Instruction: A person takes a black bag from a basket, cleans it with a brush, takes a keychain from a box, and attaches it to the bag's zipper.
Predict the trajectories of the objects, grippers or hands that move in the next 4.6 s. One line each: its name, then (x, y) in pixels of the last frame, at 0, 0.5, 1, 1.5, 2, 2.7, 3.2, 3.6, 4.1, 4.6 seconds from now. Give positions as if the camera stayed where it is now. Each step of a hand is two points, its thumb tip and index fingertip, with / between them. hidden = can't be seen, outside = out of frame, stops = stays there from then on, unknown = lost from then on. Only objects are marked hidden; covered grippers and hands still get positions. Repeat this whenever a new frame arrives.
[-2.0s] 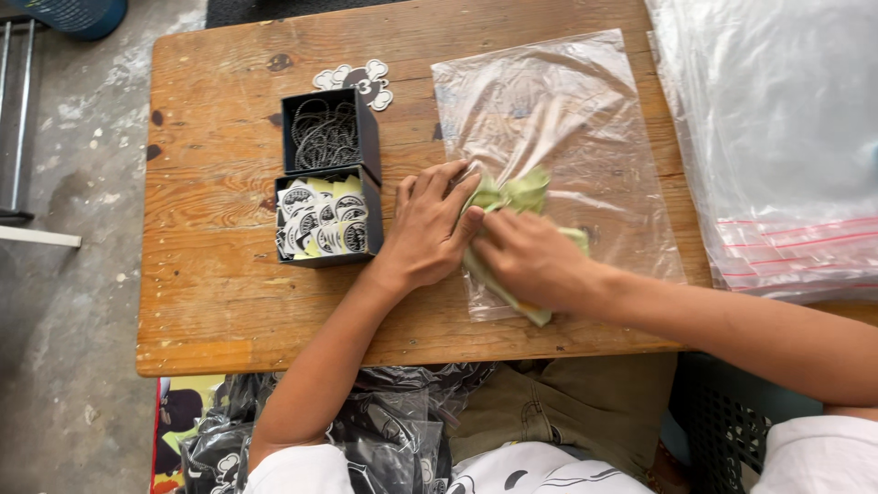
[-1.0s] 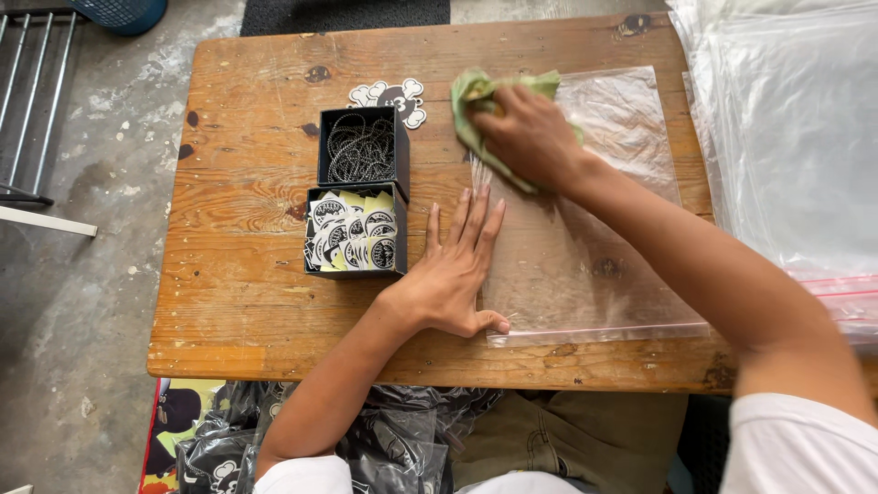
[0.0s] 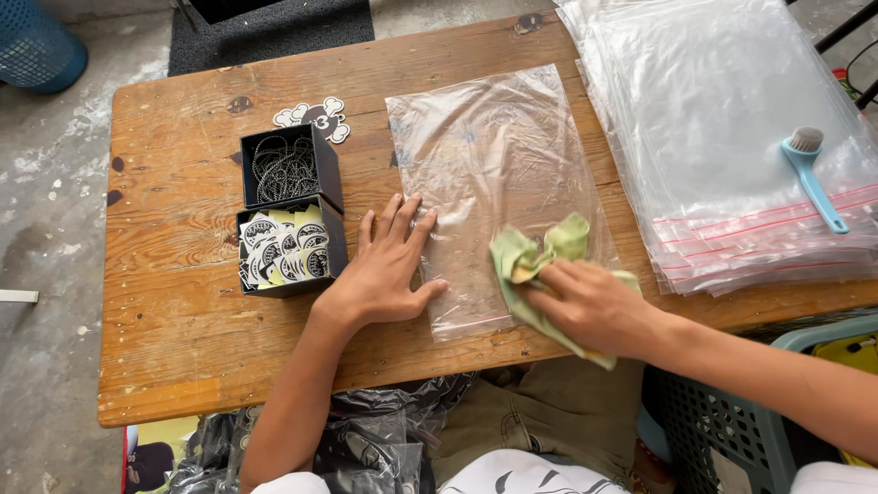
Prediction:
clear plastic zip bag: (497, 199) (507, 211) (566, 176) (533, 222) (511, 213) stops
green cleaning cloth: (556, 279) (655, 169) (726, 141) (690, 158) (492, 239) (477, 370) (464, 211) (431, 107) (531, 117) (507, 222)
left hand: (451, 298)/(434, 224) (480, 280)/(471, 264) (427, 172)/(463, 190) (447, 212)/(434, 209) (430, 226)/(434, 189) (456, 228)/(424, 176) (480, 317)/(425, 198) (473, 295)/(438, 206) (475, 292)/(438, 206) (467, 300)/(435, 209)
right hand: (538, 314)/(527, 307) (660, 166)/(656, 132) (763, 123)/(761, 90) (713, 143)/(711, 111) (483, 238)/(466, 225) (496, 405)/(465, 409) (443, 252)/(438, 237) (410, 121)/(405, 105) (509, 134)/(505, 121) (479, 252)/(472, 237)

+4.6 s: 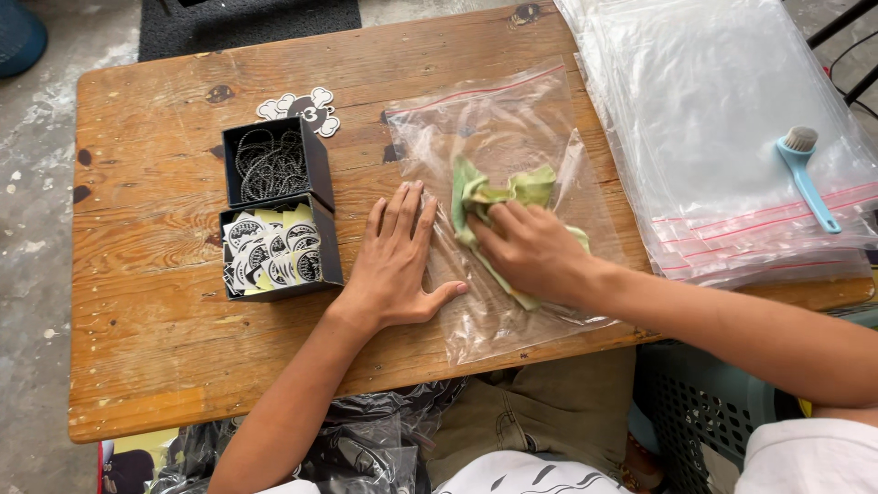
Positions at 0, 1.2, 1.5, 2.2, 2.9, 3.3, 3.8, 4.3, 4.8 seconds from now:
clear plastic zip bag: (505, 206) (505, 206) (505, 206) (505, 206) (505, 206) (505, 206) (526, 242) (522, 154) (506, 179)
green cleaning cloth: (510, 224) (545, 249) (457, 322) (441, 107) (606, 290) (694, 173) (729, 126) stops
left hand: (468, 303)/(434, 209) (447, 245)/(439, 213) (451, 255)/(438, 211) (472, 325)/(436, 214) (472, 334)/(442, 218) (469, 321)/(456, 219) (474, 267)/(469, 265) (406, 157)/(412, 170) (501, 327)/(497, 290)
right hand: (480, 253)/(472, 237) (523, 275)/(510, 247) (437, 368)/(424, 354) (413, 126)/(413, 110) (597, 314)/(584, 293) (698, 175)/(697, 136) (623, 196)/(610, 171) (639, 262)/(613, 256) (585, 237)/(583, 238)

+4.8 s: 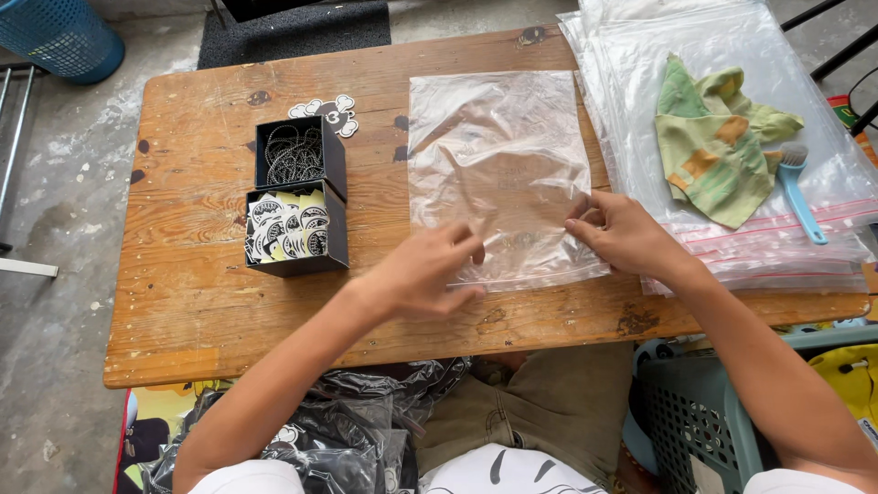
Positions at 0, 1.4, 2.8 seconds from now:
black bag: (810, 462) (810, 462) (749, 469)
left hand: (485, 308)/(484, 274) (502, 325)/(475, 291) (727, 416)/(713, 388)
right hand: (574, 235)/(573, 236) (657, 296)/(655, 266) outside

